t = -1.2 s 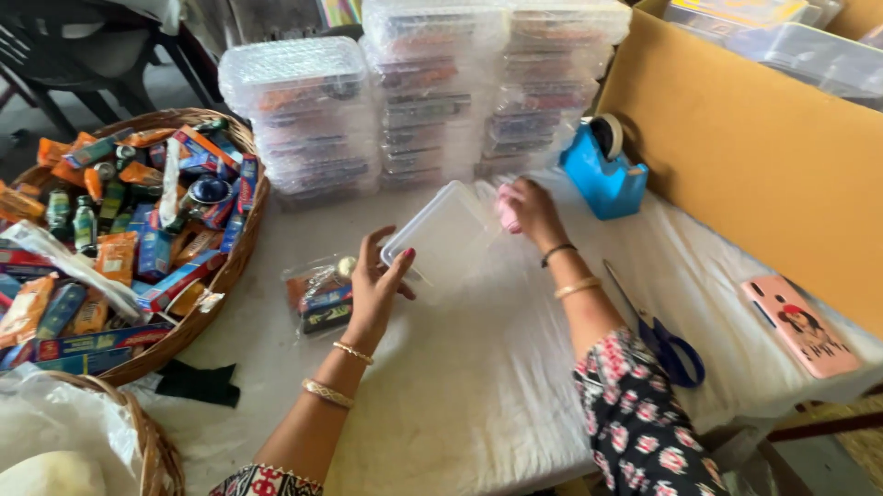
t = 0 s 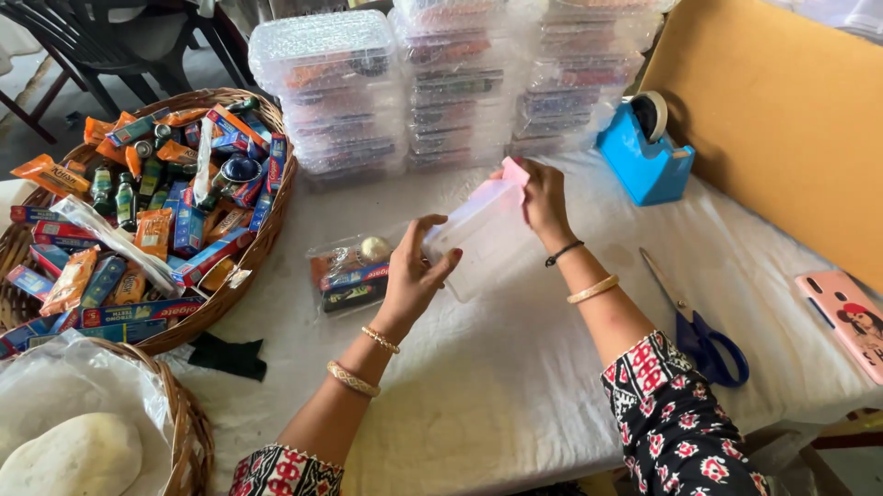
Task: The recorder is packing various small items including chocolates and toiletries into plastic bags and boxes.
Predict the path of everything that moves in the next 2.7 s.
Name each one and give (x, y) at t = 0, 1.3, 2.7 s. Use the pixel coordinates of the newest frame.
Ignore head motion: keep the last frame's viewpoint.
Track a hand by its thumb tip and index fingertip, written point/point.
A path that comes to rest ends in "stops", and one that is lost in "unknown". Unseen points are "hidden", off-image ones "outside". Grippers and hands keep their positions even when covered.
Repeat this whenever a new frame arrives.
clear plastic box: (480, 234) (436, 209) (434, 202)
pink cloth: (515, 175) (563, 205) (563, 205)
left hand: (461, 254)/(443, 223) (394, 218)/(391, 212) (417, 243)/(390, 197)
right hand: (516, 161)/(499, 179) (479, 221)/(474, 169) (464, 228)/(465, 160)

